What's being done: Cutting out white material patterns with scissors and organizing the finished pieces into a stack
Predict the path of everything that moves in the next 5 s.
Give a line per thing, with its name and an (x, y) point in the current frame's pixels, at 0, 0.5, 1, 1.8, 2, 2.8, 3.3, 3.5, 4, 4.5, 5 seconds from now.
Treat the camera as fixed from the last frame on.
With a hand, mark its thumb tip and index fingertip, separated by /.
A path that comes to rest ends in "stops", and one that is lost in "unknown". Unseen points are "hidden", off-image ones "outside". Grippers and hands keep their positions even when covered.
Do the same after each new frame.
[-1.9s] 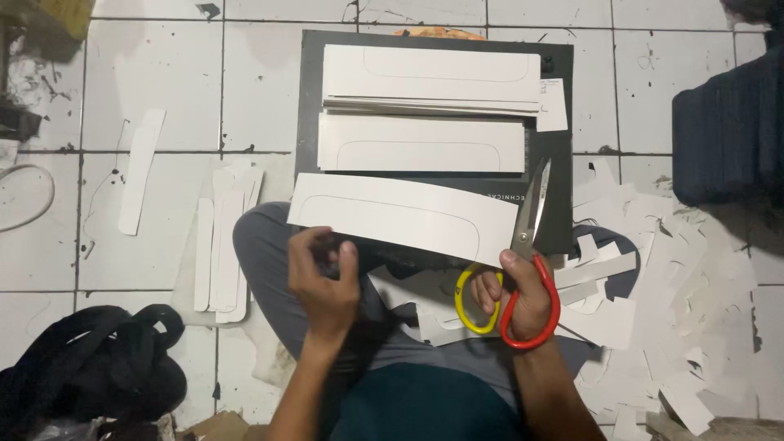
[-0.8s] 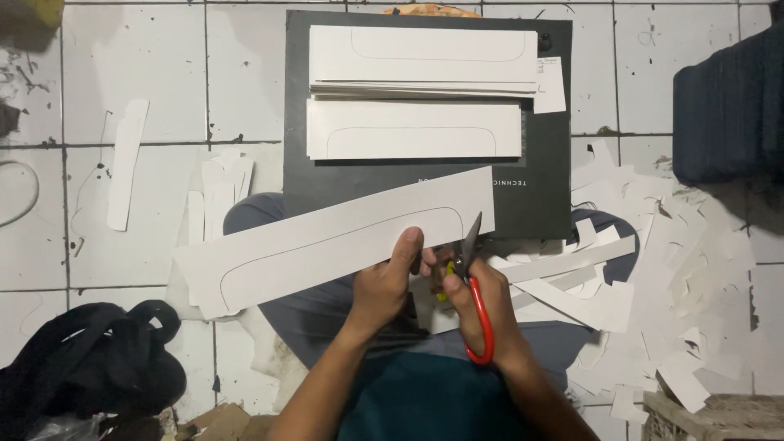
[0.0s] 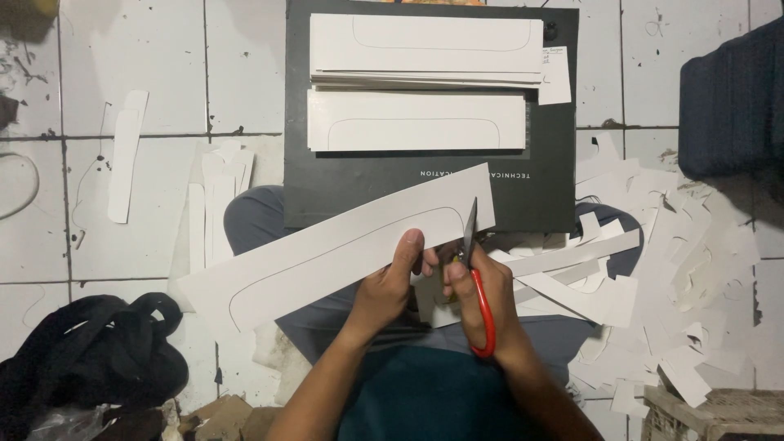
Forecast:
scissors with red and yellow handles: (470, 272) (468, 271) (469, 272) (473, 280) (472, 282) (480, 294) (476, 296) (473, 297) (440, 312) (450, 301) (450, 300)
white sheet with traced pattern: (343, 247) (337, 247) (334, 244) (328, 211) (323, 202) (327, 170) (342, 164) (371, 154) (384, 139) (414, 170) (415, 166)
left hand: (418, 233)/(438, 268) (416, 227)/(434, 266) (417, 224)/(429, 266) (415, 221)/(400, 274) (404, 222)/(395, 275) (406, 234)/(376, 278) (402, 237)/(374, 270) (416, 224)/(409, 236) (384, 190)/(383, 204) (411, 214)/(407, 231) (410, 217)/(407, 232)
right hand: (452, 264)/(442, 279) (456, 267)/(441, 274) (458, 268)/(444, 278) (460, 278)/(447, 289) (460, 281)/(448, 290) (466, 296)/(460, 300) (466, 299)/(464, 307) (462, 297)/(458, 307) (429, 310)/(415, 312) (434, 297)/(428, 309) (437, 296)/(434, 311)

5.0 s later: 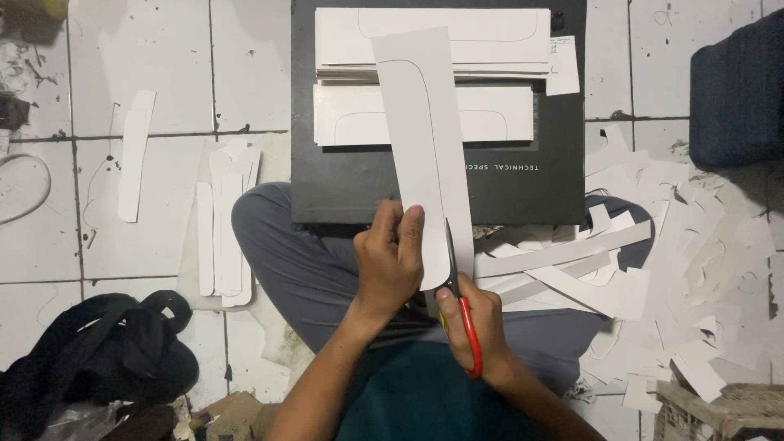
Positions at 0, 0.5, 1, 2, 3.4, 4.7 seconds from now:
white sheet with traced pattern: (421, 159) (424, 158) (391, 186) (428, 220) (440, 263) (450, 308)
left hand: (416, 211)/(413, 226) (419, 209)/(416, 224) (379, 181)/(384, 210) (420, 217)/(418, 232) (421, 214)/(413, 238) (429, 213)/(424, 237)
right hand: (444, 291)/(441, 305) (444, 288)/(442, 305) (428, 311)/(434, 322) (440, 297)/(435, 289) (438, 297)/(441, 295) (434, 296)/(443, 293)

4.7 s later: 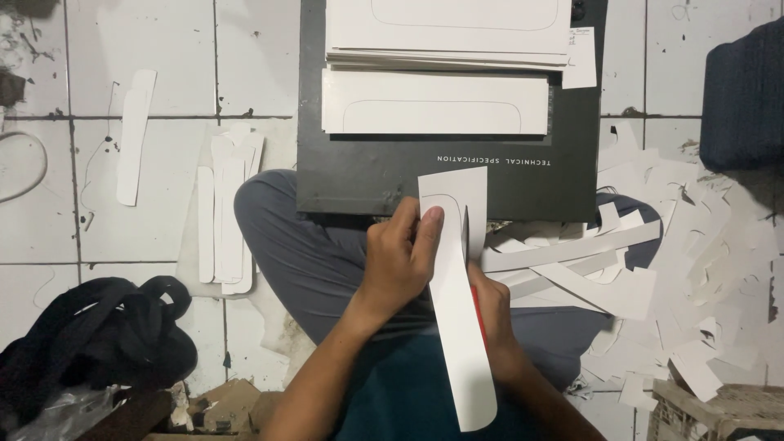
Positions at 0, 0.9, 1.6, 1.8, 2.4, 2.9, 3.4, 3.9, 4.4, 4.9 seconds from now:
scissors with red and yellow handles: (473, 287) (479, 275) (483, 271) (483, 272) (488, 278) (491, 281) (493, 284) (497, 288) (507, 293) (511, 295)
white sheet with traced pattern: (456, 306) (460, 316) (453, 321) (447, 322) (427, 314) (414, 313) (391, 309) (375, 311) (374, 314) (389, 299)
left hand: (437, 209)/(431, 233) (442, 214)/(433, 241) (451, 219)/(435, 244) (452, 220)/(436, 243) (456, 217)/(441, 238) (462, 225)/(441, 242) (460, 227)/(434, 237) (460, 232)/(430, 246) (461, 241)/(433, 252) (462, 229)/(437, 250)
right hand: (437, 292)/(446, 290) (441, 278)/(453, 282) (467, 268)/(458, 280) (467, 262)/(460, 283) (475, 266)/(466, 296) (481, 273)/(465, 288) (481, 279)/(471, 298) (484, 285)/(476, 304) (494, 292)/(488, 307) (496, 301)/(483, 309)

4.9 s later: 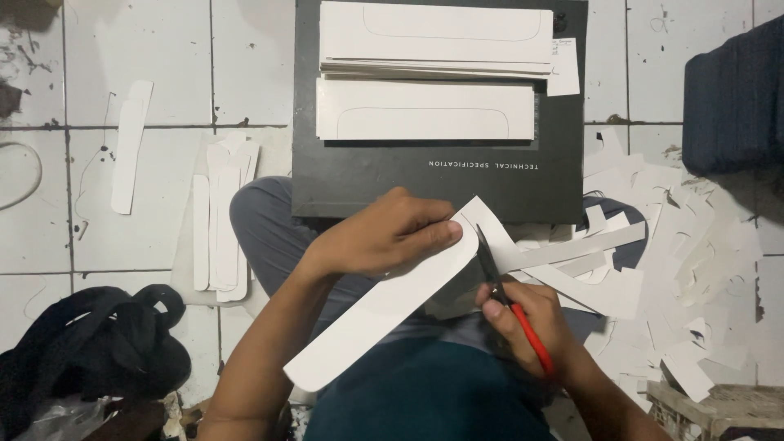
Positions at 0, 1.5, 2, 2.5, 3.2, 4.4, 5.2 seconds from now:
scissors with red and yellow handles: (505, 298) (515, 308) (514, 308) (510, 314) (508, 315) (371, 258) (483, 299)
white sheet with traced pattern: (385, 301) (377, 329) (376, 330) (371, 328) (375, 323) (206, 226) hidden
left hand: (455, 232)/(431, 253) (468, 252)/(438, 273) (466, 256)/(440, 274) (461, 261)/(433, 275) (467, 271)/(435, 286) (187, 222)/(185, 212) (244, 190)/(234, 168)
right hand: (490, 303)/(477, 312) (504, 308)/(496, 325) (501, 309)/(494, 326) (496, 314)/(496, 332) (495, 315)/(494, 335) (353, 260)/(348, 258) (470, 302)/(500, 247)

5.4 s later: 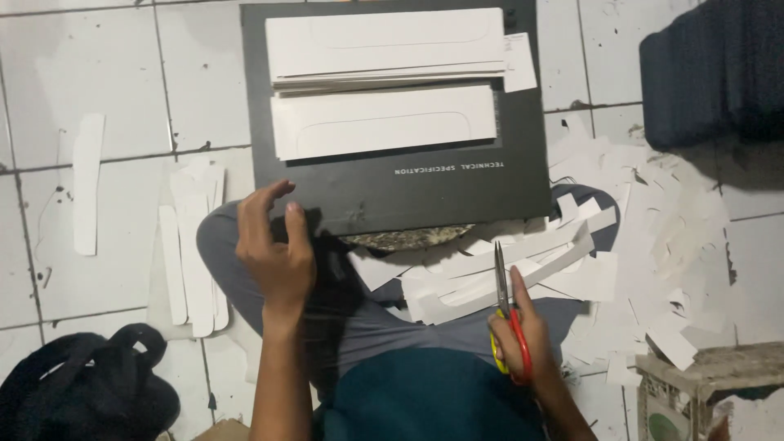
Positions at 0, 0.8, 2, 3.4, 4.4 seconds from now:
scissors with red and yellow handles: (507, 314) (519, 293) (436, 238) (510, 261) (489, 277)
bunch of white offcut scraps: (502, 269) (502, 269) (553, 298) (664, 337) hidden
left hand: (294, 205)/(284, 182) (516, 331)/(532, 276) (432, 258)/(442, 208) (504, 282)/(518, 235) (317, 246)/(309, 226)
right hand: (492, 316)/(516, 268) (496, 301)/(513, 277) (495, 328)/(486, 268) (662, 326)/(731, 333) (476, 313)/(499, 270)

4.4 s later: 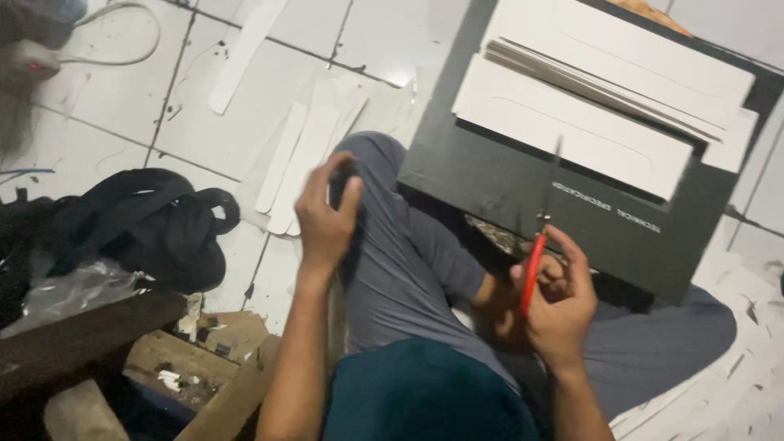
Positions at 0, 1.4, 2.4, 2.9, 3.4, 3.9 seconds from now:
scissors with red and yellow handles: (540, 233) (543, 129) (553, 120) (533, 129) (498, 117) (498, 117)
stack of cut white pieces: (309, 152) (312, 175) (324, 177) (323, 189) (283, 164) (236, 137)
left hand: (356, 180)/(350, 158) (325, 184)/(282, 169) (348, 179)/(299, 167) (340, 177)/(311, 176) (291, 158)/(257, 148) (240, 130)/(217, 115)
right hand: (515, 272)/(548, 229) (554, 164)/(572, 120) (569, 153)/(585, 117) (555, 150)/(558, 134) (372, 245)/(364, 226) (351, 251)/(341, 234)

